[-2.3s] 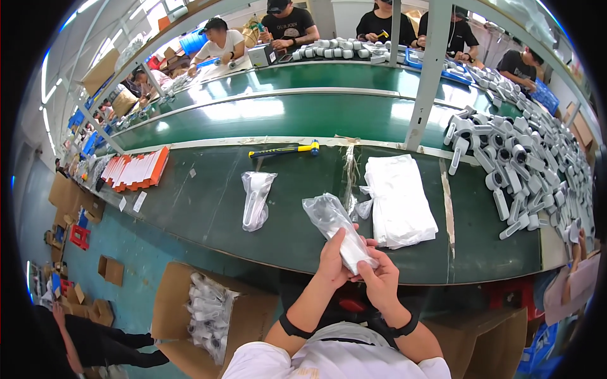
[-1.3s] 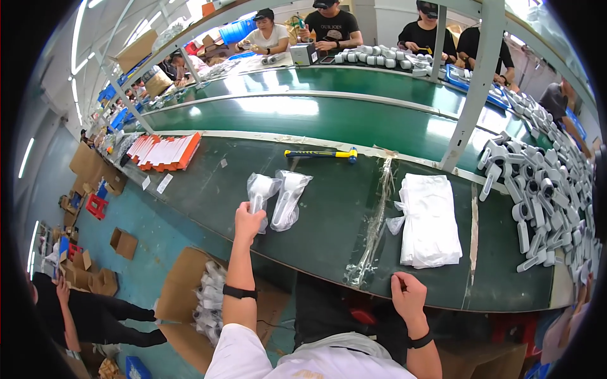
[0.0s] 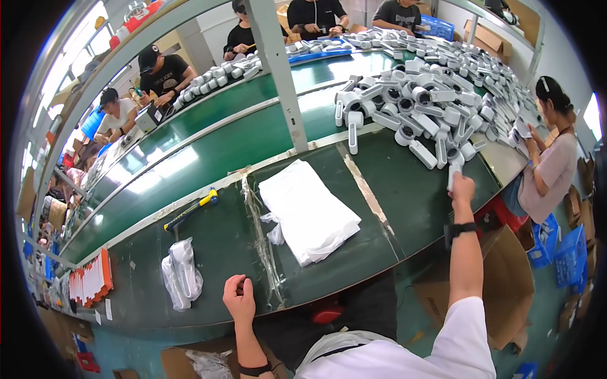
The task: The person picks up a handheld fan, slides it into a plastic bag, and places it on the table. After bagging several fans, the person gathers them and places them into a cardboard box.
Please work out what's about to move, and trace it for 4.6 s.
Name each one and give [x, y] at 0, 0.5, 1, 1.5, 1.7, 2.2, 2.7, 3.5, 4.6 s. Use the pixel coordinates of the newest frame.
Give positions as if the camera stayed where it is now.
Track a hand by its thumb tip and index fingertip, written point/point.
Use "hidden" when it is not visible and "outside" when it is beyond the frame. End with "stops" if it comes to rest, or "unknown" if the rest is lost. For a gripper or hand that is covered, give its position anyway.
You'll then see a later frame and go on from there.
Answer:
white handheld fan: [455, 169] [417, 227] [365, 233] [361, 232] [354, 220] [349, 212] [354, 217] [359, 209] [342, 251]
left hand: [246, 280]/[243, 277] [334, 254]/[330, 242] [324, 239]/[321, 234] [323, 235]/[321, 232] [321, 233]/[318, 229] [316, 231]/[313, 228] [311, 227]/[307, 223] [304, 224]/[305, 218] [310, 245]/[313, 235]
right hand: [454, 173]/[453, 178] [403, 249]/[403, 232] [351, 253]/[353, 239] [345, 245]/[348, 239] [336, 235]/[341, 230] [333, 227]/[339, 221] [344, 235]/[355, 222] [345, 226]/[357, 213] [348, 261]/[335, 232]

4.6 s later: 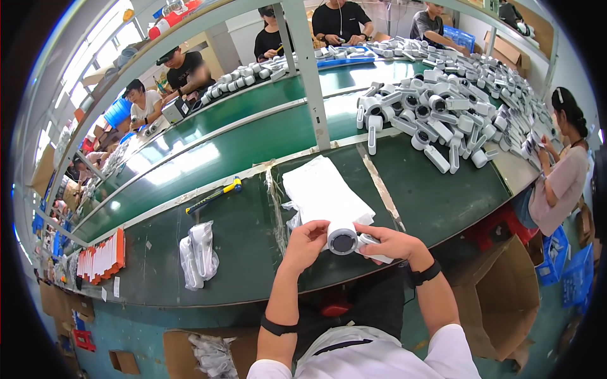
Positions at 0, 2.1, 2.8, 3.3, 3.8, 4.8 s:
white handheld fan: [357, 242] [386, 210] [355, 253] [385, 233] [390, 245] [364, 233]
clear plastic bag: [334, 216] [348, 226] [333, 228] [343, 219] [346, 233] [341, 220]
left hand: [327, 234]/[330, 225] [336, 222]/[338, 220] [336, 232]/[335, 228] [348, 227]/[348, 222] [342, 227]/[339, 221] [335, 236]/[338, 227]
right hand: [362, 251]/[351, 224] [377, 226]/[382, 213] [373, 262]/[366, 214] [390, 239]/[382, 217] [394, 261]/[386, 234] [367, 244]/[370, 220]

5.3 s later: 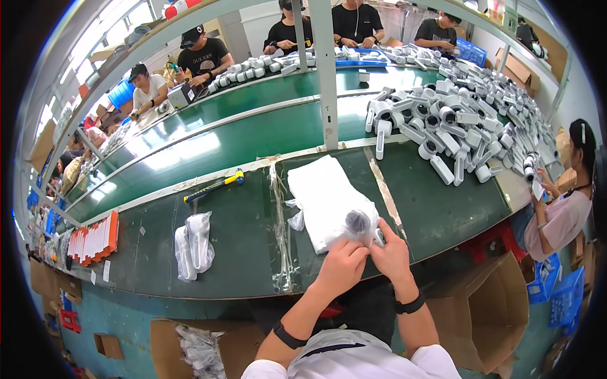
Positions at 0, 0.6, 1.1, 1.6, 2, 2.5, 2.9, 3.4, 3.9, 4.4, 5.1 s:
white handheld fan: [366, 228] [369, 218] [341, 232] [335, 231] [291, 243] [284, 240] [238, 249] [173, 246] stops
white handheld fan: hidden hidden hidden hidden hidden [438, 204] [438, 204] [438, 204] [438, 204] [429, 214] [399, 252]
clear plastic bag: [354, 223] [363, 209] [340, 230] [336, 227] [296, 241] [289, 239] [243, 246] [174, 244] [173, 246] stops
left hand: [363, 256]/[365, 252] [354, 247]/[354, 246] [326, 245]/[323, 234] [332, 230]/[341, 227] [296, 237]/[307, 230] [289, 240]/[290, 229] [251, 257]/[239, 248] [177, 259]/[167, 258] [177, 268]/[165, 264] [244, 255]/[236, 244] [342, 238]/[338, 235]
right hand: [367, 240]/[380, 220] [366, 231]/[373, 213] [346, 233]/[348, 221] [352, 226]/[351, 216] [341, 253]/[338, 249] [325, 266]/[339, 241] [369, 247]/[372, 238] [386, 237]/[385, 238] [456, 226]/[463, 215] [435, 219]/[436, 202] [381, 260]/[383, 255]

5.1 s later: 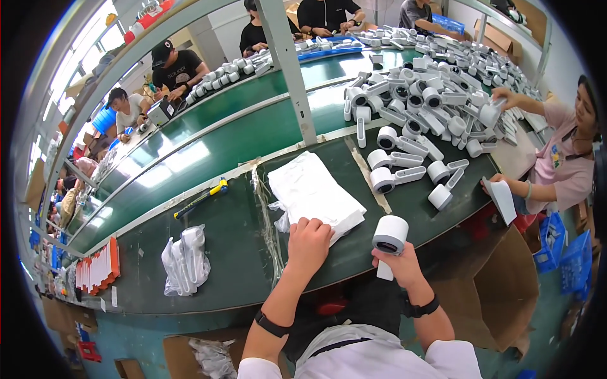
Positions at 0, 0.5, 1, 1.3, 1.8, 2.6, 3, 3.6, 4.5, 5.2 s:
white handheld fan: [388, 245] [379, 246] [381, 239] [362, 246] [343, 241] [343, 231] [347, 227] [342, 223] [335, 225] [325, 240]
clear plastic bag: hidden hidden hidden [327, 218] [329, 213] [329, 214] [328, 218] [327, 220] [328, 218] [333, 239]
left hand: [332, 234]/[328, 232] [330, 231]/[328, 227] [330, 227]/[329, 225] [328, 220]/[326, 219] [322, 217]/[320, 214] [322, 220]/[321, 216] [322, 233]/[318, 218] [317, 230]/[318, 216] [335, 235]/[333, 229] [316, 244]/[313, 231]
right hand: [374, 253]/[376, 247] [369, 249]/[370, 247] [372, 241]/[370, 244] [354, 252]/[354, 248] [349, 251]/[360, 205] [346, 242]/[341, 208] [352, 236]/[348, 204] [349, 232]/[349, 198] [344, 239]/[354, 203] [342, 234]/[345, 216]

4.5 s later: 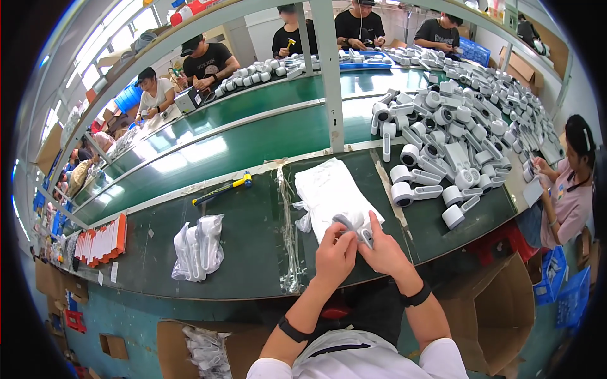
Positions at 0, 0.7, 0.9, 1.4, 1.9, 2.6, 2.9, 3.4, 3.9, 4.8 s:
white handheld fan: [358, 228] [350, 241] [333, 246] [311, 245] [302, 244] [310, 231] [289, 241] [163, 273] [176, 260] [174, 261]
clear plastic bag: [349, 223] [351, 244] [335, 245] [314, 244] [301, 241] [313, 231] [293, 240] [166, 273] [176, 260] [174, 261]
left hand: [354, 239]/[353, 234] [335, 246]/[333, 234] [329, 243]/[343, 237] [314, 245]/[317, 236] [302, 246]/[299, 239] [319, 248]/[310, 230] [304, 259]/[293, 243] [180, 288]/[162, 279] [185, 271]/[172, 265] [350, 245]/[348, 238]
right hand: [361, 245]/[374, 212] [361, 239]/[364, 223] [352, 243]/[346, 236] [347, 261]/[349, 257] [334, 262]/[328, 256] [342, 262]/[344, 245] [333, 265]/[334, 263] [337, 270]/[339, 270] [335, 270]/[337, 270] [418, 201]/[416, 186]

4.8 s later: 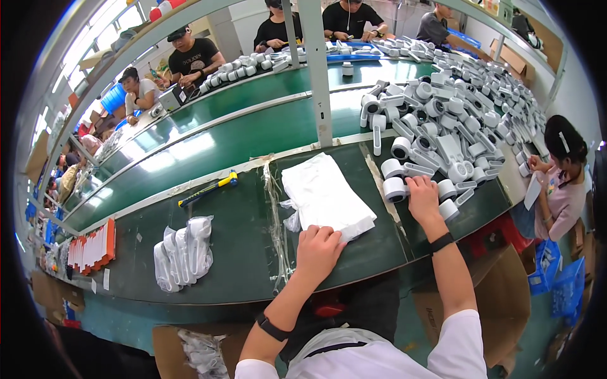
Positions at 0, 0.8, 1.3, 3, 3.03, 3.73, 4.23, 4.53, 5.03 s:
white handheld fan: [406, 189] [366, 254] [351, 246] [357, 218] [359, 217] [306, 251] [170, 268] [149, 277] [151, 265]
clear plastic bag: hidden [335, 219] [339, 222] [355, 219] [357, 218] [317, 251] [172, 269] [149, 276] [150, 263]
left hand: [340, 244]/[338, 236] [335, 224]/[334, 223] [331, 227]/[332, 224] [352, 262]/[355, 258] [354, 266]/[358, 262] [303, 248]/[311, 239] [184, 283]/[175, 277] [154, 285]/[149, 285] [155, 275]/[147, 272]
right hand: [409, 195]/[407, 179] [369, 262]/[367, 248] [363, 253]/[366, 215] [358, 237]/[379, 208] [359, 235]/[380, 207] [345, 251]/[345, 242] [334, 273]/[333, 271] [337, 267]/[337, 268] [331, 274]/[331, 275]

